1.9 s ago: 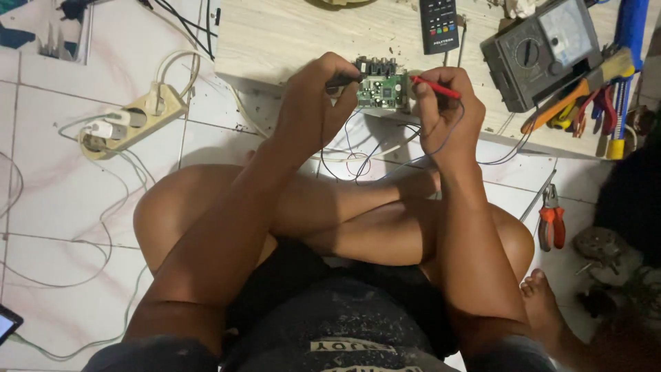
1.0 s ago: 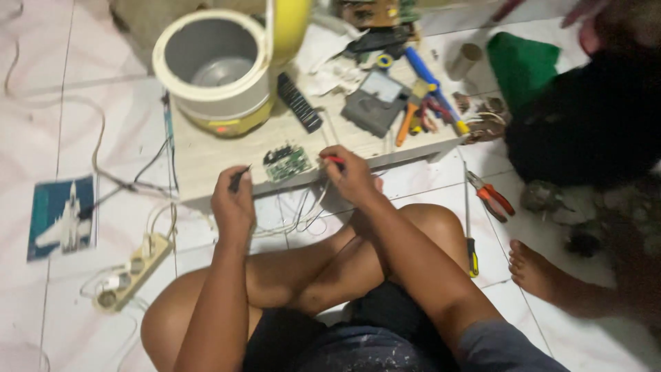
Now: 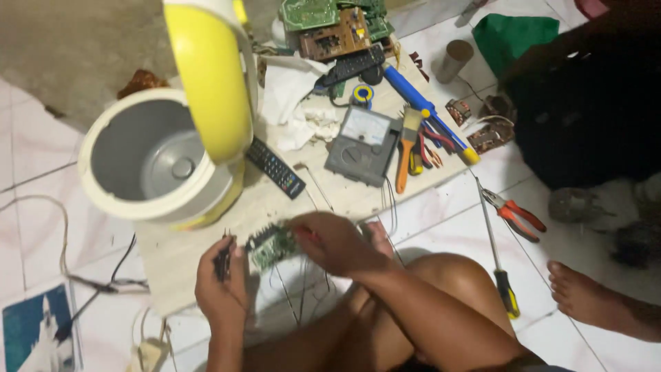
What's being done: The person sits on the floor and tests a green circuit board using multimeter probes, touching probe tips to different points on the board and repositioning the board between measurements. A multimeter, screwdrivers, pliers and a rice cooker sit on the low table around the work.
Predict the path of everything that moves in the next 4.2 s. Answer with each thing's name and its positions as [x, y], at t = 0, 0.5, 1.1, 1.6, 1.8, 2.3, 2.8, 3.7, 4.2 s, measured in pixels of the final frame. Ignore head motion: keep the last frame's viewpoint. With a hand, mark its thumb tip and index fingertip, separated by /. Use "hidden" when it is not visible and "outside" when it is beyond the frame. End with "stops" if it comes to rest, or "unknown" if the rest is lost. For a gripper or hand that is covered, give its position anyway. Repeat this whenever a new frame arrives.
red multimeter probe: [310, 237] [300, 220] [332, 222] [329, 222] [327, 222] [304, 225] [301, 225] [312, 228] [302, 229]
black multimeter probe: [222, 259] [222, 248] [219, 283] [227, 276] [231, 273] [234, 219] [236, 224] [242, 227] [244, 226]
left hand: [237, 252]/[228, 240] [238, 240]/[228, 229] [225, 271]/[227, 261] [258, 299]/[239, 286] [265, 264]/[232, 250] [278, 255]/[240, 219] [273, 256]/[241, 223] [276, 260]/[247, 227] [278, 258]/[250, 227]
right hand: [300, 237]/[288, 225] [294, 223]/[287, 219] [321, 223]/[316, 222] unknown

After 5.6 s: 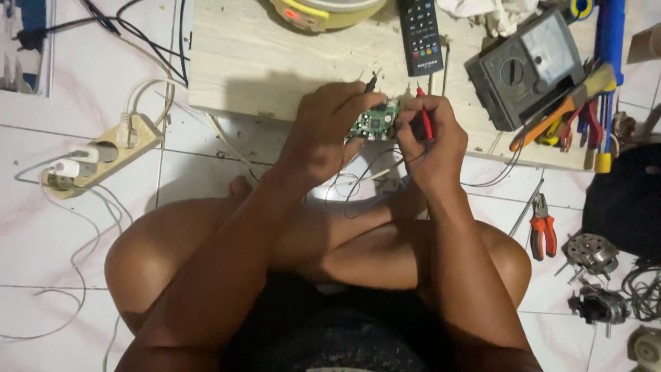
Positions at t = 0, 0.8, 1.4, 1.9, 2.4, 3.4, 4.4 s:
red multimeter probe: [424, 114] [420, 108] [426, 112] [410, 115] [430, 110] [418, 136] [418, 130]
black multimeter probe: [370, 86] [371, 83] [362, 68] [353, 63] [357, 73] hidden hidden
left hand: [357, 141]/[380, 97] [357, 143]/[382, 98] [356, 142]/[370, 79] [343, 131]/[361, 74] [372, 138]/[370, 82] [376, 150]/[369, 88] [373, 154]/[371, 95]
right hand: [404, 113]/[414, 108] [408, 124]/[411, 108] [409, 119]/[416, 114] [396, 124]/[401, 116] [413, 115]/[419, 106] [404, 132]/[404, 130] [404, 122]/[403, 126]

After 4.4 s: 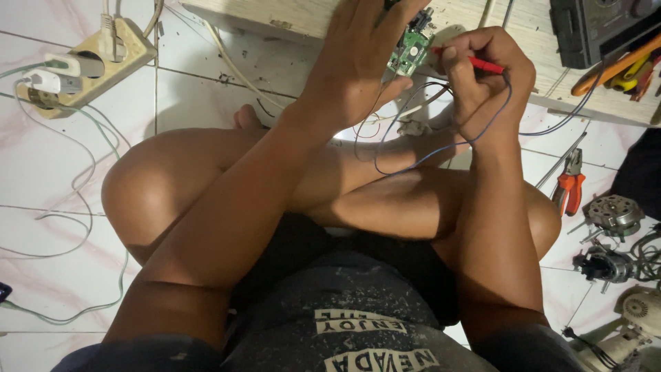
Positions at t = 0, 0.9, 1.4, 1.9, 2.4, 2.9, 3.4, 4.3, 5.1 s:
red multimeter probe: [472, 62] [470, 66] [478, 57] [476, 57] [473, 58] [472, 60] [471, 57] [472, 51] [508, 90]
right hand: [456, 50]/[452, 56] [454, 54]/[454, 62] [462, 54]/[460, 49] [459, 52]/[453, 54] [457, 56]/[451, 58] [458, 57]/[447, 57] [457, 56]/[448, 55] [454, 47]/[452, 52] [498, 80]/[493, 69]

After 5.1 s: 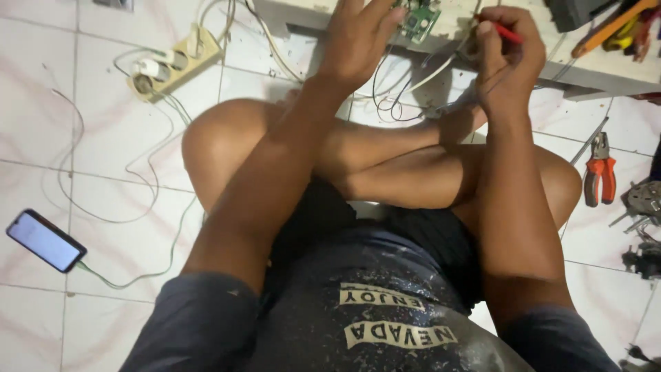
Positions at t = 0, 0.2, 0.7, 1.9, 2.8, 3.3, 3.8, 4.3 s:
small green circuit board: [410, 9] [409, 8] [409, 8] [415, 13] [415, 5] outside outside outside
red multimeter probe: [500, 30] [504, 33] [536, 22] [458, 29] [457, 23] [456, 20] [449, 14] [451, 2]
right hand: [490, 22]/[486, 16] [494, 25]/[489, 18] [526, 4]/outside [440, 36]/[442, 23] unknown

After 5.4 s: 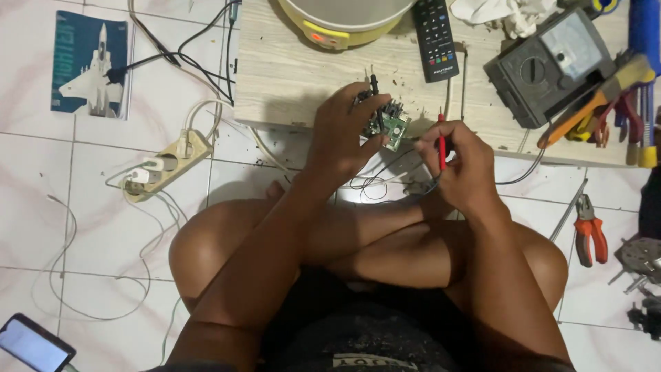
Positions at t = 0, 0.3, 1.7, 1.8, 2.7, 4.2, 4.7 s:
small green circuit board: [384, 126] [388, 125] [429, 95] [420, 88] [404, 134] [382, 109] [379, 112]
red multimeter probe: [441, 145] [426, 128] [474, 122] [466, 113] [452, 157] [414, 118] [414, 114]
black multimeter probe: [376, 98] [376, 99] hidden hidden [375, 158] hidden [350, 147]
left hand: [385, 140]/[389, 98] [390, 131]/[390, 97] [317, 109]/[331, 124] [347, 108]/[352, 117] [389, 160]/[389, 153] [371, 134]/[363, 127] [360, 149]/[363, 137]
right hand: [418, 144]/[426, 137] [390, 154]/[414, 116] [413, 138]/[464, 114] [409, 128]/[454, 105] [406, 156]/[440, 144] [382, 140]/[407, 118] [387, 140]/[400, 115]

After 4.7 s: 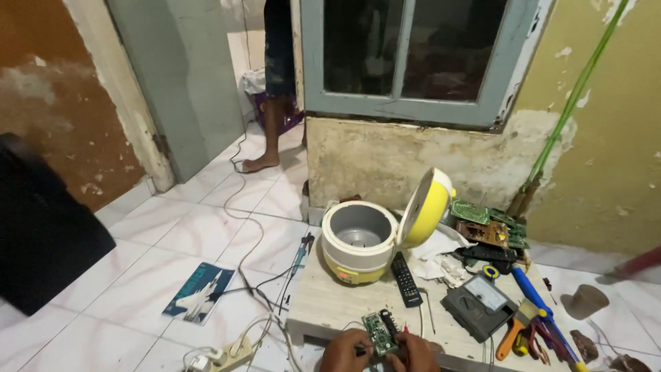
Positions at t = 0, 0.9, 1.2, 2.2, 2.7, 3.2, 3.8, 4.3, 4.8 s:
red multimeter probe: [406, 335] [405, 331] [402, 328] [406, 334] [418, 340] [420, 339] [414, 335] stops
black multimeter probe: [360, 350] [364, 340] [366, 339] [362, 341] hidden hidden hidden [374, 341] [368, 341]
left hand: [368, 353]/[369, 343] [371, 344]/[371, 336] [370, 341]/[370, 339] [368, 345]/[368, 341] [367, 344]/[369, 339] [380, 339]/[384, 343] [365, 344]/[370, 343] stops
right hand: [389, 355]/[396, 335] [395, 336]/[396, 322] [396, 334]/[396, 320] [395, 347]/[398, 326] [406, 340]/[408, 329] [402, 335]/[405, 327] [399, 333]/[403, 326] stops

